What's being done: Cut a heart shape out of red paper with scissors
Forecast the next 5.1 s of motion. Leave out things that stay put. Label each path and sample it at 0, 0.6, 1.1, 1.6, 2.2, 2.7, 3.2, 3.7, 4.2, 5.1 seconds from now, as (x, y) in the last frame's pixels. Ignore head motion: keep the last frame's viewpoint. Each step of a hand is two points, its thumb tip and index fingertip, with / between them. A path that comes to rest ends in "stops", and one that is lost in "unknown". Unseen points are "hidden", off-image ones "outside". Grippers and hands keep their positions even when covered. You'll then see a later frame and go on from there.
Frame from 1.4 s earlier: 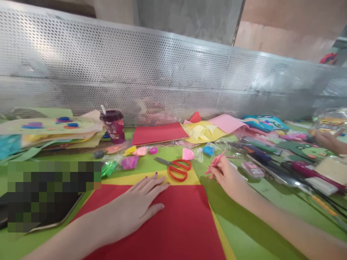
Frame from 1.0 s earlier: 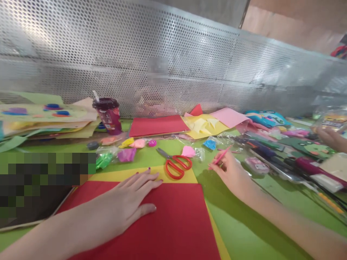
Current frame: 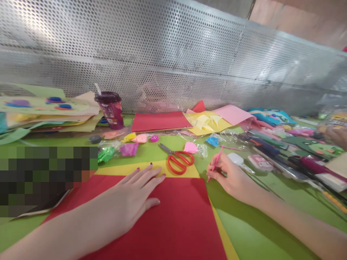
pink pen: (215, 163) (215, 162) (215, 163) (214, 164) (215, 161) (215, 161) (213, 159) (211, 159) (201, 151) (201, 151)
right hand: (208, 170)/(213, 168) (207, 170)/(212, 168) (208, 169)/(211, 168) (206, 170)/(212, 168) (208, 170)/(212, 167) (207, 171)/(211, 167) (206, 170)/(210, 168) (207, 171)/(209, 169) (213, 173)/(208, 171) (211, 181)/(214, 185)

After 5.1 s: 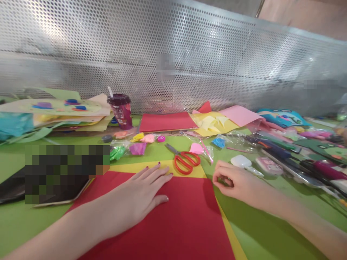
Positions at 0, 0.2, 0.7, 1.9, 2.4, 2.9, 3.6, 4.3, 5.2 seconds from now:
left hand: (165, 197)/(171, 176) (165, 197)/(171, 176) (165, 198)/(171, 176) (164, 197)/(171, 175) (165, 197)/(171, 174) (156, 198)/(168, 179) (158, 199)/(169, 179) (156, 199)/(168, 178) (155, 198)/(168, 177)

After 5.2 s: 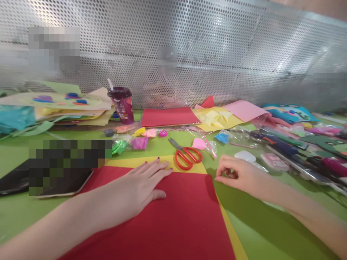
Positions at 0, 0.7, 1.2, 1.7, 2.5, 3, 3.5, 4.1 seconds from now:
red paper sheet: (155, 213) (155, 213) (155, 213) (155, 213) (155, 213) (155, 213) (155, 213) (140, 200)
red-handled scissors: (185, 155) (185, 155) (185, 155) (190, 152) (140, 145) (149, 204) (150, 207) (157, 203)
left hand: (158, 191)/(170, 171) (158, 191)/(170, 172) (172, 179)/(174, 170) (186, 161)/(185, 163) (132, 186)/(139, 168) outside/(140, 251) outside outside/(153, 242)
right hand: (215, 176)/(222, 180) (215, 172)/(222, 178) (217, 174)/(220, 179) (221, 178)/(217, 184) (221, 177)/(221, 186) (234, 179)/(227, 186) (237, 178)/(249, 192) (238, 190)/(232, 196)

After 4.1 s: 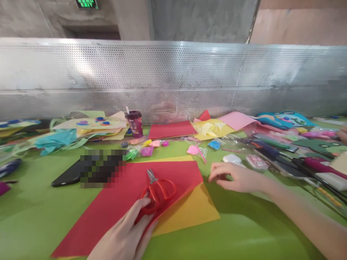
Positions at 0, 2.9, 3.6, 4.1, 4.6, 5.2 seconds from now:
red paper sheet: (145, 194) (150, 174) (151, 173) stops
red-handled scissors: (157, 191) (156, 171) (155, 168) (153, 166) (152, 165) (149, 166)
left hand: (143, 230)/(154, 218) (154, 193)/(154, 197) unknown
right hand: (218, 181)/(214, 187) (212, 174)/(213, 182) (213, 172)/(217, 172) (259, 184)/(261, 189) (214, 167)/(214, 169) (214, 164)/(214, 169)

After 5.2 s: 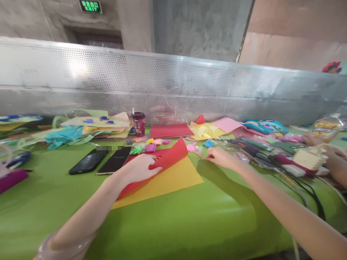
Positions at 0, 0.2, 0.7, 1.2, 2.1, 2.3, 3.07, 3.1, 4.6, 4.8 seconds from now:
left hand: (163, 167)/(153, 175) (163, 168)/(153, 175) (163, 167)/(150, 172) (162, 167)/(148, 172) stops
right hand: (208, 159)/(208, 163) (209, 160)/(208, 165) (210, 162)/(209, 164) (207, 163)/(209, 162) (208, 163)/(208, 163) (207, 163)/(208, 163) (207, 162)/(209, 162) (207, 162)/(209, 162) (214, 153)/(212, 158) (215, 161)/(214, 162)

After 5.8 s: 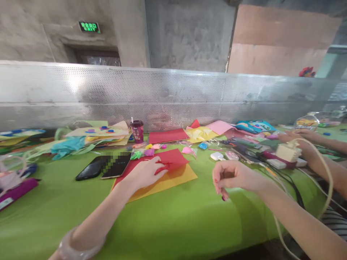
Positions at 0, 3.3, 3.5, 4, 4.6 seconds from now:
red paper sheet: (153, 167) (186, 140) (190, 131) (187, 131) (164, 117)
red-handled scissors: (164, 165) (216, 127) (223, 125) (223, 126) (182, 147)
left hand: (166, 169)/(166, 168) (157, 133)/(155, 137) (165, 137)/(166, 140) (166, 137)/(166, 137) (152, 130)/(150, 129)
right hand: (218, 185)/(219, 183) (209, 124)/(209, 124) (216, 121)/(215, 121) (219, 120)/(216, 121) (177, 140)/(175, 142)

